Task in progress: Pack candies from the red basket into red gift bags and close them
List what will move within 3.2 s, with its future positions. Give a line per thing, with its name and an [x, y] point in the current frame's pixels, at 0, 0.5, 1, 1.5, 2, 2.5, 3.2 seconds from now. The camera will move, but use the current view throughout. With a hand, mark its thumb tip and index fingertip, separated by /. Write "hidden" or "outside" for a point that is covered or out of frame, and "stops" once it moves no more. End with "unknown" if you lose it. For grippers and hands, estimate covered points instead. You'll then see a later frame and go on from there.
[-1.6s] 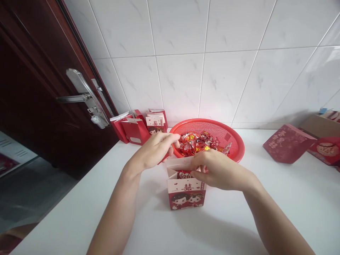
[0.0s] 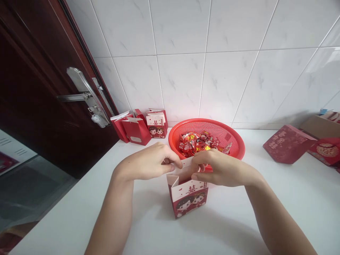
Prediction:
red gift bag with cartoon couple: [188, 195] [176, 164] [202, 156] [206, 160] [200, 161] [203, 159] [203, 149]
left hand: [176, 168]/[185, 175] [169, 124]/[171, 124] [184, 128]/[184, 120] [185, 130]/[184, 125] [184, 130]/[184, 126] [189, 132]/[185, 123] [185, 126]/[181, 136]

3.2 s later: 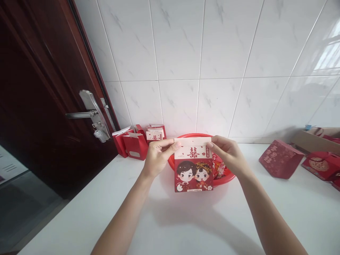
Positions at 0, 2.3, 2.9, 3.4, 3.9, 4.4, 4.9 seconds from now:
red gift bag with cartoon couple: [193, 166] hidden [296, 161] stops
plain red gift bag with window: [135, 146] [135, 146] [138, 148] [147, 165] [195, 219] [192, 202] [190, 204]
left hand: [182, 143]/[179, 152] [171, 140]/[171, 140] [140, 146]/[140, 136] [146, 145]/[150, 145] [204, 203]/[211, 216] [187, 174]/[196, 172] [187, 176]/[189, 189]

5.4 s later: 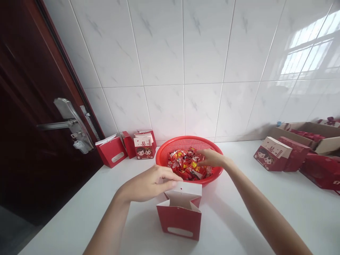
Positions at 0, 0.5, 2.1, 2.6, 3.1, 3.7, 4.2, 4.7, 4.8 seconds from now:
left hand: [179, 184]/[185, 187] [178, 157]/[181, 156] [172, 149]/[174, 149] [172, 150]/[174, 151] stops
right hand: [198, 165]/[196, 161] [191, 158]/[197, 159] [192, 183]/[185, 184] [195, 183]/[179, 180] [195, 183]/[194, 178] [205, 154]/[199, 151] [187, 183]/[177, 187] unknown

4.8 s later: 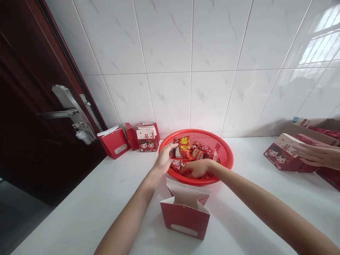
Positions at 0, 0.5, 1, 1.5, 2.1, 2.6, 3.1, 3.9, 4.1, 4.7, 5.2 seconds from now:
right hand: [191, 179]/[181, 185] [187, 156]/[188, 159] [193, 154]/[190, 157] [191, 180]/[182, 185] [192, 179]/[178, 183] [187, 175]/[178, 179] [191, 176]/[184, 182] [193, 177]/[184, 179] [194, 179]/[185, 184] [190, 177]/[188, 179] [194, 178]/[188, 181]

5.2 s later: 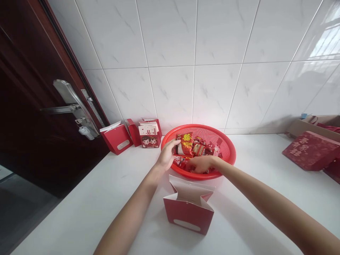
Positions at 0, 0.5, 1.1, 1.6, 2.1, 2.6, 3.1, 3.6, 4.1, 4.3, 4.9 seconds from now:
left hand: [181, 140]/[181, 142] [180, 140]/[180, 141] [181, 138]/[181, 139] [190, 145]/[187, 140] [189, 147]/[184, 140] [189, 148]/[185, 140] [190, 149]/[186, 142] [191, 148]/[187, 142] stops
right hand: [196, 174]/[190, 177] [197, 172]/[186, 173] [201, 145]/[201, 139] [193, 145]/[196, 140] [198, 144]/[195, 138] [198, 139]/[199, 135] [194, 138]/[194, 139] [192, 140]/[191, 141] [210, 167]/[202, 160] [213, 169]/[204, 163] [198, 149]/[208, 153]

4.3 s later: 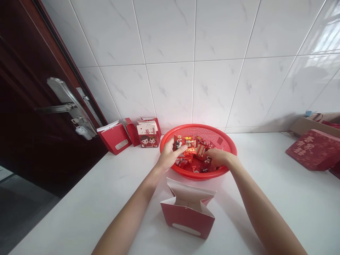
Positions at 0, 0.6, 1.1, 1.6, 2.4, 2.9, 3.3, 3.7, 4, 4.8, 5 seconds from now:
plain red gift bag with window: [188, 213] [188, 213] [188, 213] [188, 213] [188, 213] [188, 213] [192, 221] [191, 224] [190, 224] [184, 196] [180, 181]
bunch of red-wrapped candies: [185, 145] [185, 144] [173, 136] [173, 137] [188, 142] [189, 190] [190, 198] [186, 205] [189, 208] [183, 221] [184, 203]
left hand: [190, 146]/[186, 141] [190, 145]/[187, 140] [176, 136]/[173, 134] [176, 136]/[173, 135] [178, 145]/[185, 137] [183, 205]/[187, 207] [182, 227]/[187, 199] [184, 229]/[189, 197] [186, 230]/[189, 200] [174, 184]/[178, 174] [163, 153]/[165, 150]
right hand: [213, 169]/[204, 163] [198, 149]/[208, 152] [204, 137]/[210, 144] [201, 138]/[208, 145] [196, 144]/[192, 140] [198, 190]/[189, 191] [199, 195]/[184, 200] [193, 203]/[198, 212] [195, 200]/[200, 213] [206, 162]/[201, 155] [200, 154]/[192, 142]

